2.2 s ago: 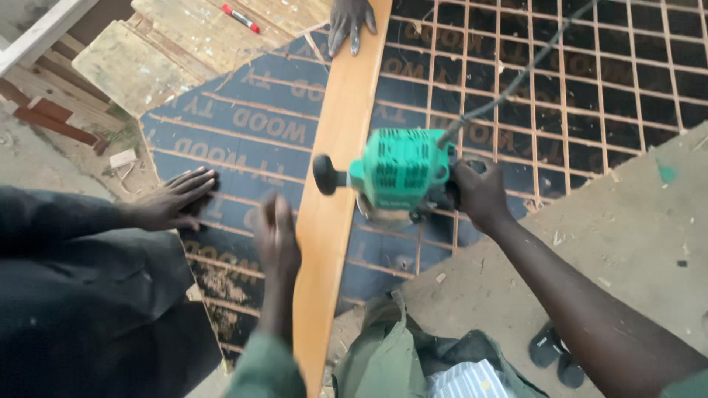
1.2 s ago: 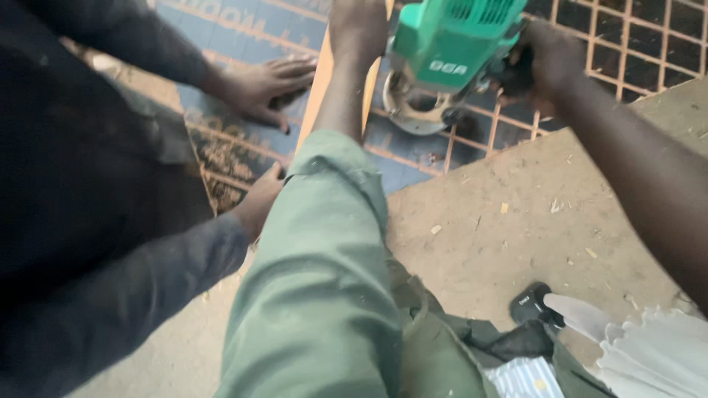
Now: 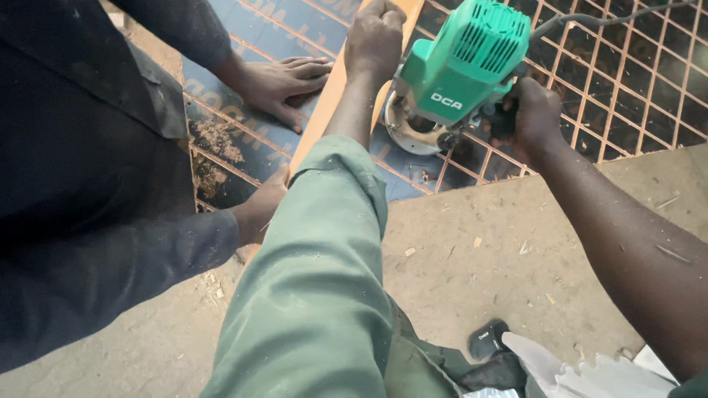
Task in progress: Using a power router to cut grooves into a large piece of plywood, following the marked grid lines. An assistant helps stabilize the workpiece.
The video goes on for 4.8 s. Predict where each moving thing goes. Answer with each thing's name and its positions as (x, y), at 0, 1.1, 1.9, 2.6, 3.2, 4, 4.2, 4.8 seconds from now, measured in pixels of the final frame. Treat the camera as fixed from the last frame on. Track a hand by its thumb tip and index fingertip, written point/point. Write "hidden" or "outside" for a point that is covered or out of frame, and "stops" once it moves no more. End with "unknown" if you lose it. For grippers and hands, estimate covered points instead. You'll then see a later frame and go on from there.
green power router: (461, 73) (461, 77) (456, 78) (481, 22) outside stops
left hand: (392, 22)/(405, 24) (387, 30)/(390, 32) (395, 20)/(394, 34) outside outside outside outside outside
right hand: (512, 97)/(515, 106) (512, 91)/(511, 106) (516, 93)/(509, 108) (544, 30)/(533, 49) outside outside outside outside

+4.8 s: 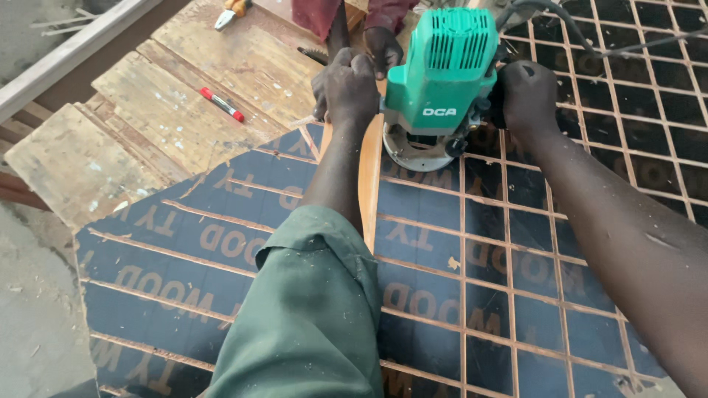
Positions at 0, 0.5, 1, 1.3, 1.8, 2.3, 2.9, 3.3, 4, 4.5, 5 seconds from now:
green power router: (442, 85) (441, 87) (442, 113) (449, 204) (449, 387) (444, 370) outside outside outside outside outside
left hand: (357, 62)/(366, 73) (357, 65)/(365, 74) (355, 82)/(364, 89) (345, 174)/(358, 177) (334, 324)/(346, 324) (335, 308)/(341, 307) (328, 334)/(318, 348) (327, 352)/(343, 346) (333, 327)/(333, 314) outside outside
right hand: (507, 74)/(523, 89) (503, 72)/(510, 94) (512, 92)/(516, 112) (530, 187)/(544, 213) outside (538, 396)/outside outside outside outside outside outside

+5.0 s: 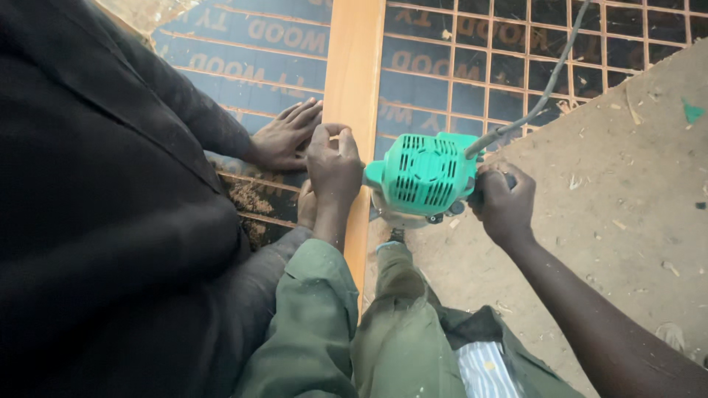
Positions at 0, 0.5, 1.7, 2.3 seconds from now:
green power router: (418, 179) (419, 178) (424, 121) (429, 48)
left hand: (345, 132)/(349, 132) (351, 141)/(355, 143) (342, 90)/(356, 110) (344, 28)/(356, 51)
right hand: (485, 175)/(478, 189) (480, 172)/(473, 183) (487, 102)/(484, 122) (482, 27)/(486, 49)

